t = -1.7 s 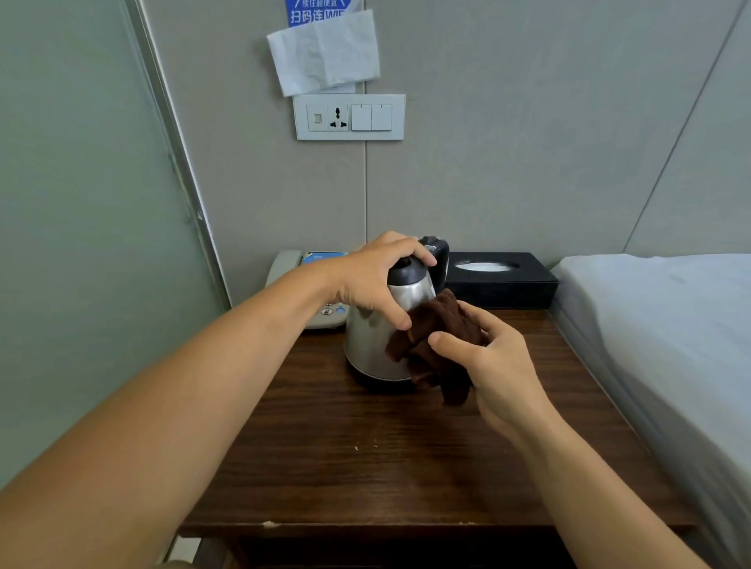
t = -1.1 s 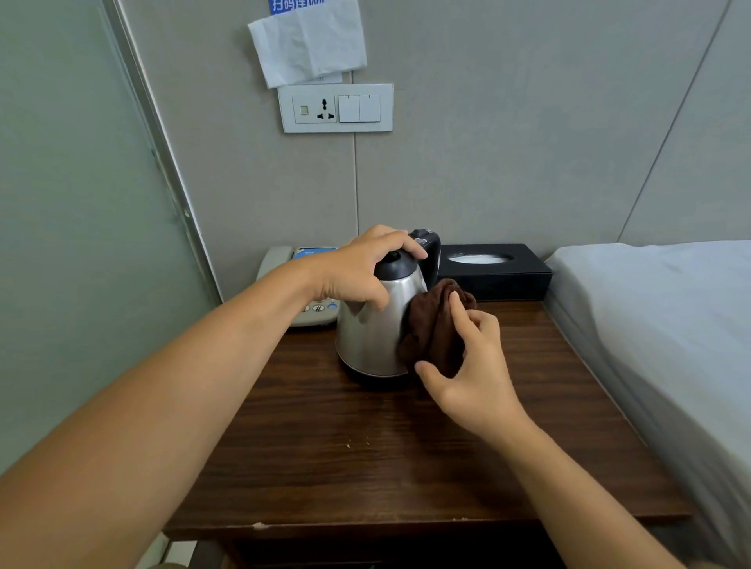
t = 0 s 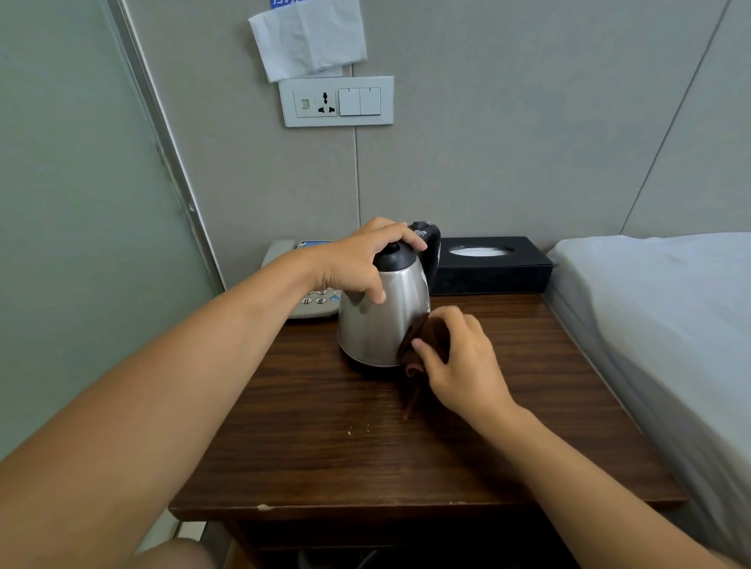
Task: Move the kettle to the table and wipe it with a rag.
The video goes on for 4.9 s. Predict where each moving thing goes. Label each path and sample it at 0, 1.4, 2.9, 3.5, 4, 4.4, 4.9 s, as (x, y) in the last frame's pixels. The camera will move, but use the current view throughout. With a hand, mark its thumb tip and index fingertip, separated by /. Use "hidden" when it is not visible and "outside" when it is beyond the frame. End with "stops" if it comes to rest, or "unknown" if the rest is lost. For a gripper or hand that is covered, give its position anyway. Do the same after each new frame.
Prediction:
stainless steel electric kettle: (383, 307) (385, 306) (361, 305) (365, 305) stops
dark brown rag: (427, 343) (427, 298) (393, 294) (407, 291) (416, 304) (400, 347) (415, 330)
left hand: (375, 299)/(424, 253) (394, 296)/(398, 218) (361, 280)/(393, 236) stops
right hand: (416, 343)/(428, 324) (432, 288)/(426, 276) (374, 316)/(390, 271) (395, 286)/(401, 269) (410, 286)/(410, 283) (389, 360)/(411, 328) (403, 333)/(418, 306)

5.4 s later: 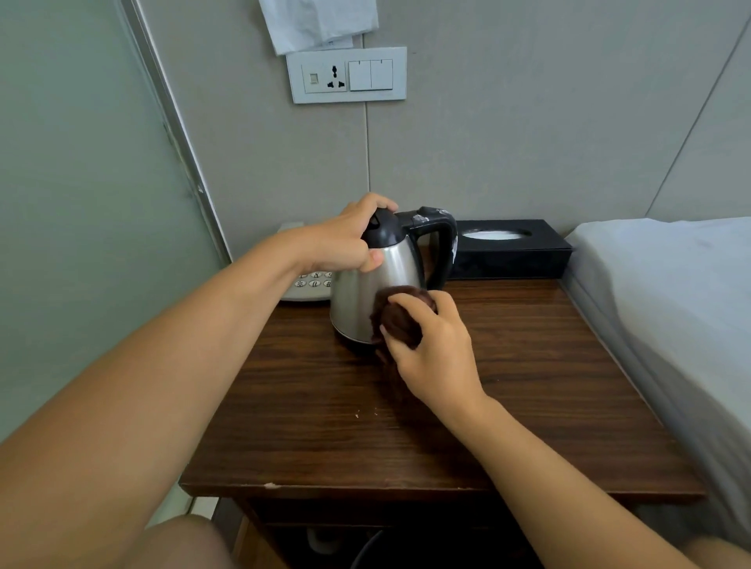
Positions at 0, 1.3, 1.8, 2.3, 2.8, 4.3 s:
stainless steel electric kettle: (375, 284) (380, 281) (390, 287) (396, 290) stops
dark brown rag: (400, 319) (408, 335) (467, 331) (437, 329) (508, 252) (465, 240)
left hand: (373, 257)/(393, 211) (380, 251)/(392, 206) (380, 264)/(414, 221) (371, 261)/(420, 225) (436, 258)/(419, 211) (433, 266)/(430, 226)
right hand: (387, 331)/(392, 297) (401, 336)/(399, 312) (456, 328)/(459, 303) (433, 327)/(436, 301) (492, 248)/(498, 218) (456, 256)/(449, 229)

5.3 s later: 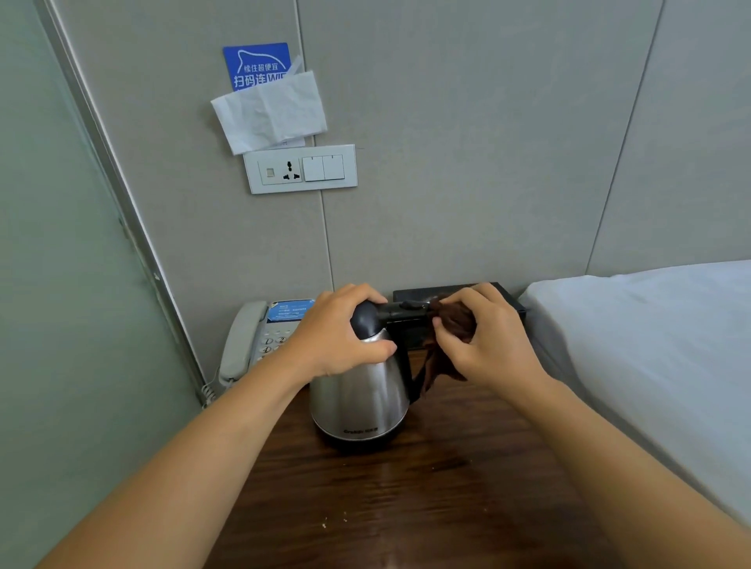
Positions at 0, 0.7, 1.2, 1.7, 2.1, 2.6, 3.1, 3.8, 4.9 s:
dark brown rag: (452, 328) (451, 326) (465, 331) (449, 326) (460, 324) (500, 347) (485, 355) (459, 349) (458, 368)
left hand: (394, 346)/(387, 307) (401, 348)/(396, 308) (399, 346)/(415, 299) (395, 346)/(411, 300) (401, 343)/(415, 297) (423, 345)/(426, 289) (418, 328)/(424, 322) stops
right hand: (437, 325)/(439, 310) (436, 326)/(431, 307) (444, 332)/(435, 307) (435, 334)/(424, 306) (444, 323)/(437, 304) (486, 325)/(492, 311) (484, 322)/(482, 316) (447, 328)/(450, 332) (440, 356)/(449, 338)

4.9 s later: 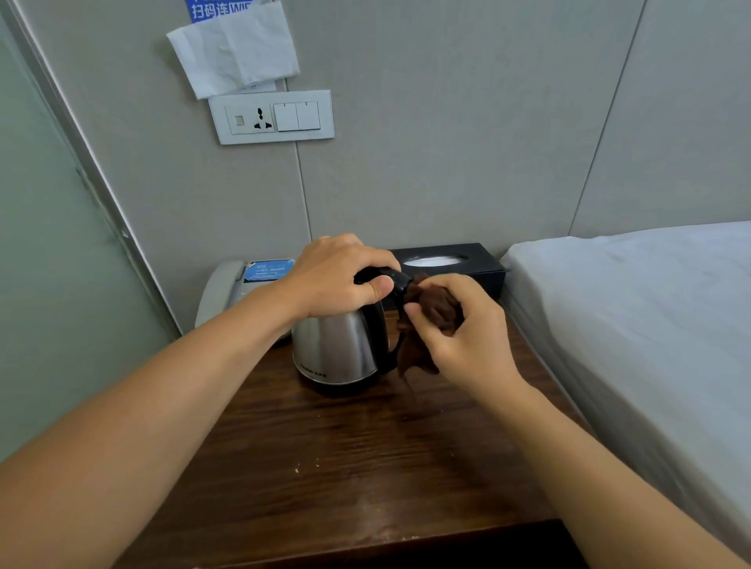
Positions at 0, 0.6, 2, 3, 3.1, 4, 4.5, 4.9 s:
dark brown rag: (429, 319) (422, 337) (417, 355) (422, 332) (426, 340) (436, 359) (425, 356) (377, 372)
left hand: (391, 276)/(401, 270) (388, 277)/(399, 273) (389, 276)/(401, 268) (392, 272)/(400, 265) (394, 275)/(402, 265) (385, 272)/(396, 270) (385, 297)/(393, 299) (386, 297)/(378, 305)
right hand: (412, 307)/(421, 289) (403, 333)/(416, 303) (398, 351)/(412, 331) (408, 321)/(414, 311) (406, 337)/(413, 322) (413, 363)/(424, 350) (411, 380)/(418, 330) (364, 385)/(374, 349)

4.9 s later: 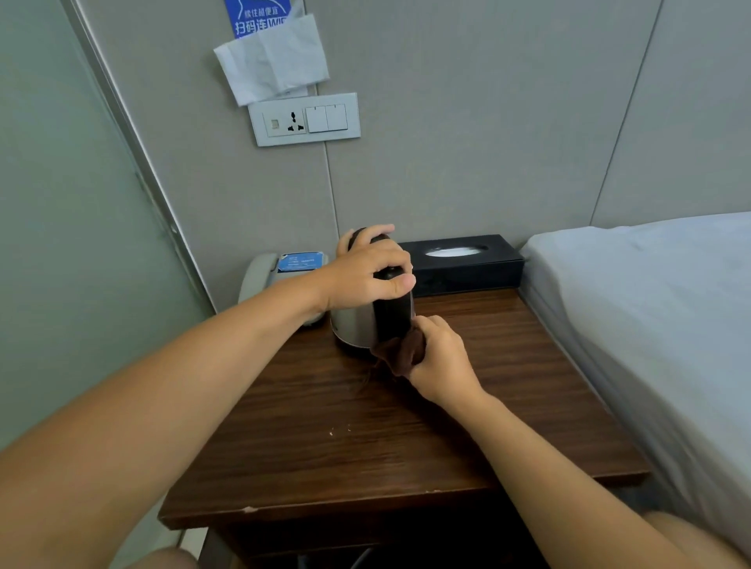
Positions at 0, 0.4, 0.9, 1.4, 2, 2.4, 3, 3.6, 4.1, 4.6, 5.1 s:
stainless steel electric kettle: (372, 303) (365, 302) (369, 299) (371, 300) (372, 299) (387, 293) (386, 287) (365, 265) (364, 249) stops
dark brown rag: (401, 351) (422, 308) (403, 334) (405, 344) (436, 329) (469, 343) (462, 346) (439, 342) (447, 341) (468, 335) (665, 392)
left hand: (410, 279)/(402, 288) (405, 271)/(397, 282) (406, 269)/(399, 282) (408, 268)/(401, 281) (406, 275)/(399, 284) (374, 282)/(402, 276) (382, 291)/(377, 284) (375, 273)/(364, 273) (372, 255)/(361, 255) (425, 305)/(426, 269) (585, 343)/(600, 286)
right hand: (390, 362)/(399, 330) (400, 311)/(412, 291) (377, 356)/(400, 322) (382, 351)/(403, 324) (424, 341)/(426, 304) (447, 350)/(459, 316) (435, 354)/(445, 324) (417, 352)/(439, 318) (424, 349)/(442, 320) (460, 342)/(441, 312) (588, 322)/(615, 346)

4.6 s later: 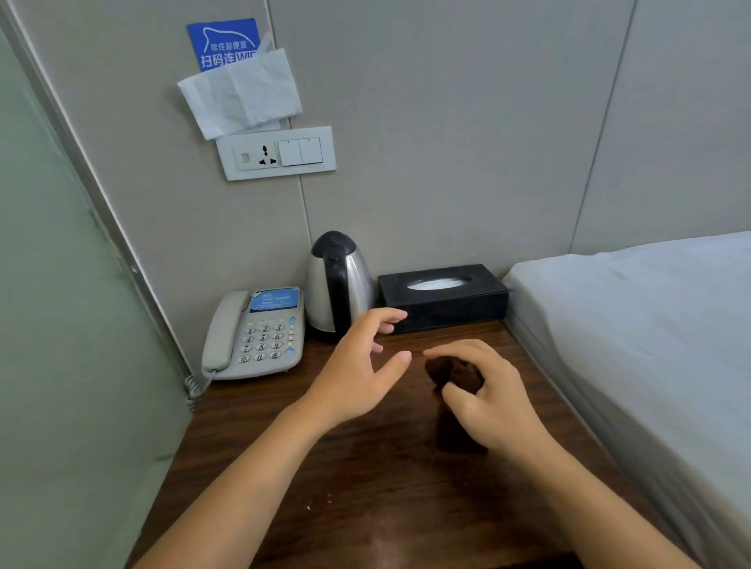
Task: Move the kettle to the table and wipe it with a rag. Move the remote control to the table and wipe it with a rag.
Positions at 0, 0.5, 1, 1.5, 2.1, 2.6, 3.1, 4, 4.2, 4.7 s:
dark brown rag: (455, 385) (674, 453) outside outside outside (449, 401) (440, 404) (319, 518) (340, 443) (373, 383)
black remote control: hidden outside outside outside (624, 380) (317, 419) (323, 415) (264, 402) (277, 417) (296, 436)
left hand: (407, 351)/(406, 312) (582, 395)/(592, 331) outside outside (585, 417)/(567, 386) (310, 459)/(292, 433) (320, 450)/(301, 430) (265, 442)/(244, 429) (277, 456)/(257, 439) (277, 468)/(275, 438)
right hand: (446, 392)/(425, 361) (585, 374)/(614, 398) outside outside (747, 401)/outside (405, 361)/(419, 353) (432, 424)/(423, 379) (325, 541)/(286, 519) (334, 465)/(304, 439) (366, 389)/(351, 364)

